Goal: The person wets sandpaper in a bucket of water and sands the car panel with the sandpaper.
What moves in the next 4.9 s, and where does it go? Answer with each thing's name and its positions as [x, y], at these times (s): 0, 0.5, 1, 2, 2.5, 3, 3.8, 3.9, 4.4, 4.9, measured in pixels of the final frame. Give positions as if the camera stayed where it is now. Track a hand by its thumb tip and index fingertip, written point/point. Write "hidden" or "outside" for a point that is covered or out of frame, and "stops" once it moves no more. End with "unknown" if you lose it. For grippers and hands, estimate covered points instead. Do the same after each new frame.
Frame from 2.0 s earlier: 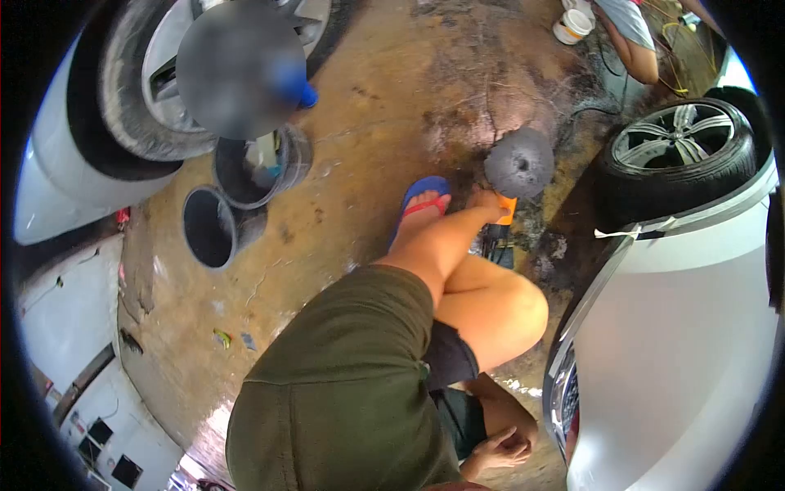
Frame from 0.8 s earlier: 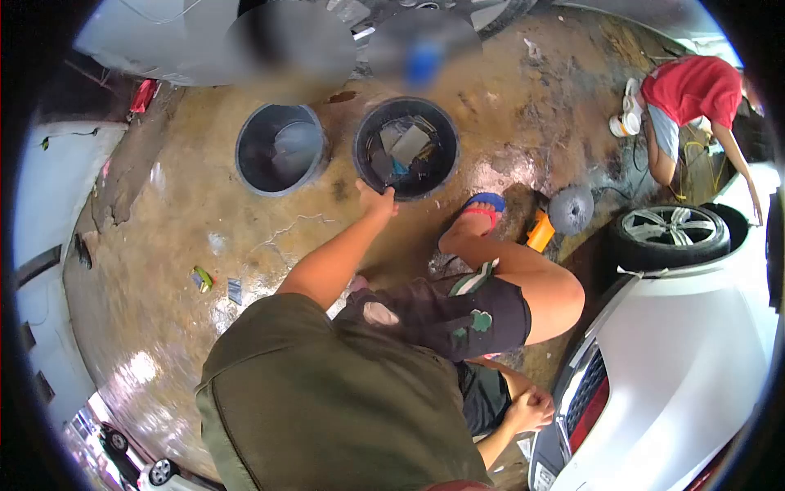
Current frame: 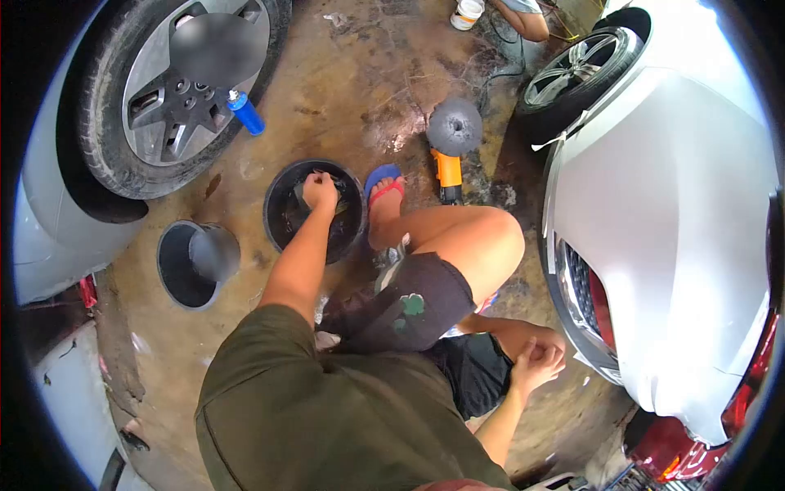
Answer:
black bucket with water: [315, 211] [315, 211] [312, 214] [503, 441] [511, 373] [485, 317] stops
folded dark gray sandpaper: [303, 194] [294, 218] [323, 212] [591, 401] [547, 423] [551, 375] [511, 340] [507, 336] [484, 316] [478, 320]
left hand: [325, 175]/[325, 180] [277, 231]/[280, 230] [300, 236]/[307, 235] outside/[351, 460] [480, 356]/[489, 345] [463, 299]/[467, 294] [533, 339]/[540, 326] [534, 334]/[542, 321] [527, 347]/[539, 335] outside
right hand: [535, 340]/[545, 348] [336, 279]/[341, 244] [330, 221]/[327, 208] [586, 408]/[588, 405] [546, 419]/[551, 415] [548, 381]/[548, 382] [455, 297]/[470, 303] [457, 302]/[468, 305] [472, 324]/[474, 323] [488, 298]/[499, 297]

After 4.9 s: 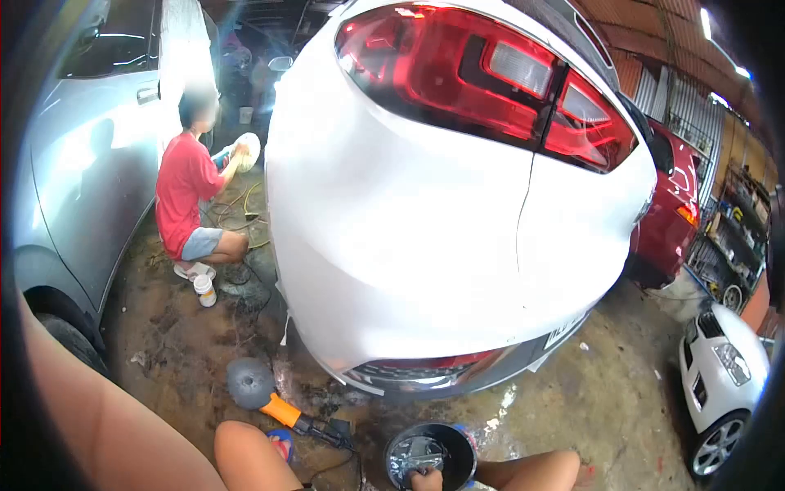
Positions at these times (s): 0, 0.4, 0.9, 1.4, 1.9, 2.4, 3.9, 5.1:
folded dark gray sandpaper: [424, 464] [423, 449] [446, 433] [478, 405] [523, 359] [534, 310] [419, 447] [417, 460]
left hand: outside [433, 481]/[383, 431] [310, 394]/[293, 360] [330, 386]/[324, 376] [322, 435]/[307, 422] [340, 430]/[328, 414] [403, 443]/[403, 435] [399, 465]/[395, 446]
right hand: [404, 446]/[414, 436] [413, 452]/[419, 450] [410, 485]/[414, 485] [405, 471]/[413, 469] [517, 346]/[512, 352] [528, 297]/[526, 299] [426, 441]/[426, 439] [410, 465]/[414, 457]

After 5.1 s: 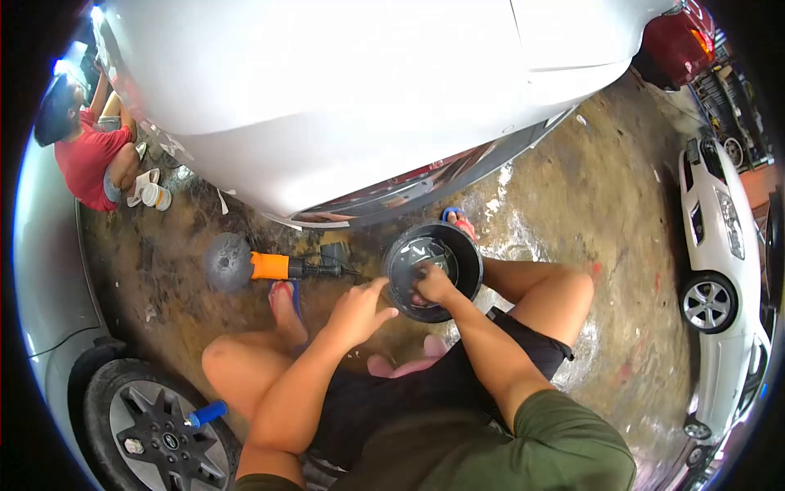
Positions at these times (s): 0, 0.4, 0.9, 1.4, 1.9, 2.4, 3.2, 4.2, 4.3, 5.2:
folded dark gray sandpaper: [418, 277] [425, 286] [433, 297] [434, 281] [402, 292] [428, 266] [427, 265] [564, 118] [564, 114] [564, 101]
left hand: [395, 311]/[385, 285] [390, 329]/[384, 300] [389, 337]/[382, 308] [385, 335]/[378, 307] [384, 329]/[377, 301] [380, 329]/[372, 298] [377, 321]/[369, 291] [372, 321]/[363, 290] [372, 320]/[364, 290] [380, 324]/[373, 293]
right hand: [412, 286]/[415, 273] [428, 291]/[435, 283] [429, 287]/[439, 280] [427, 281]/[430, 279] [398, 292]/[401, 291] [425, 266]/[421, 254] [420, 267]/[429, 261] [531, 66]/[536, 77] [530, 62]/[539, 75] [521, 60]/[537, 77]

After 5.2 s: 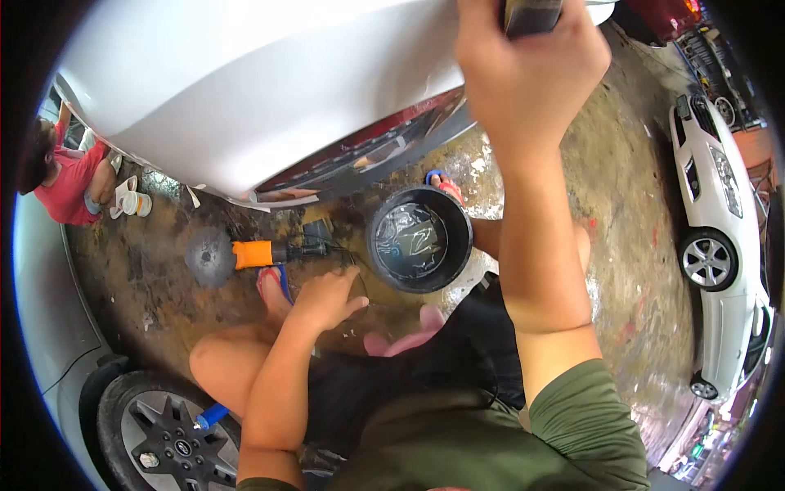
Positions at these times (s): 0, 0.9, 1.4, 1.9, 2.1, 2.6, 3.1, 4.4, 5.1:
folded dark gray sandpaper: [532, 16] [502, 52] [485, 74] [496, 235] [494, 243] [499, 233] [492, 228] [403, 247] [415, 215]
left hand: [365, 301]/[354, 268] [366, 299]/[356, 272] [367, 298]/[359, 268] [367, 298]/[359, 268] [366, 295]/[358, 268] [364, 294]/[356, 266] [363, 296]/[354, 267] [224, 336]/[224, 337] [263, 349]/[247, 335]
right hand: outside outside [450, 9]/[463, 6] [502, 244]/[500, 232] [496, 254]/[498, 244] [493, 241]/[498, 235] [483, 236]/[489, 230] [407, 254]/[406, 249] [402, 226]/[414, 217]

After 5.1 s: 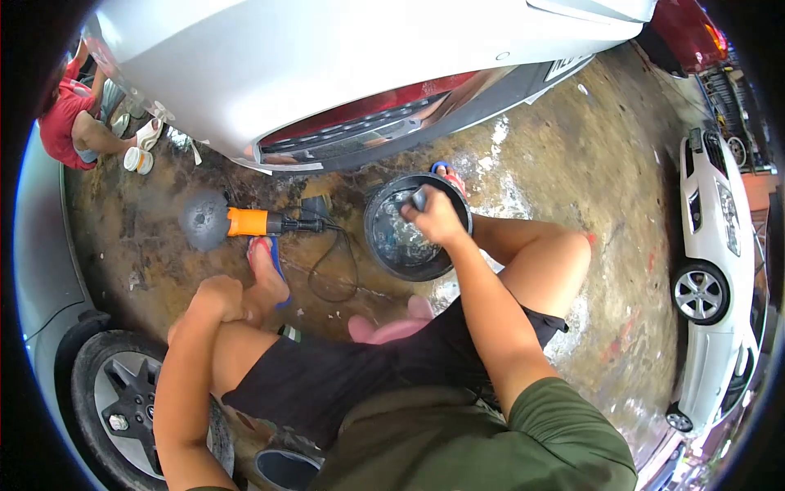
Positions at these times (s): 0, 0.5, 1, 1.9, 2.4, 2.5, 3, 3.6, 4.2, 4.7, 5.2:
folded dark gray sandpaper: [418, 200] [599, 22] outside [580, 4] outside [580, 2] outside outside [564, 4] [561, 3] outside
left hand: [245, 319]/[230, 303] [326, 317]/[305, 307] [314, 290]/[296, 278] [320, 293]/[304, 276] stops
right hand: [404, 210]/[417, 203] outside outside outside outside outside outside outside outside outside outside

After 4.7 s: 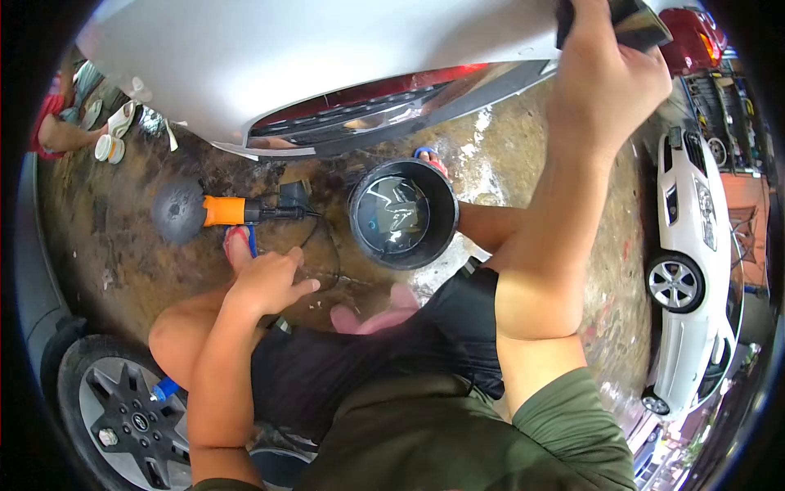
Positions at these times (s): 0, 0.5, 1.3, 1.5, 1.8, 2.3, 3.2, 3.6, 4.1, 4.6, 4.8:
folded dark gray sandpaper: [619, 25] [614, 16] [627, 17] [631, 16] [622, 15] [609, 13] [625, 13] [624, 5] [618, 10] [624, 50] [631, 38]
right hand: outside outside outside outside outside outside outside outside outside [625, 19]/[595, 27] [608, 16]/[596, 22]

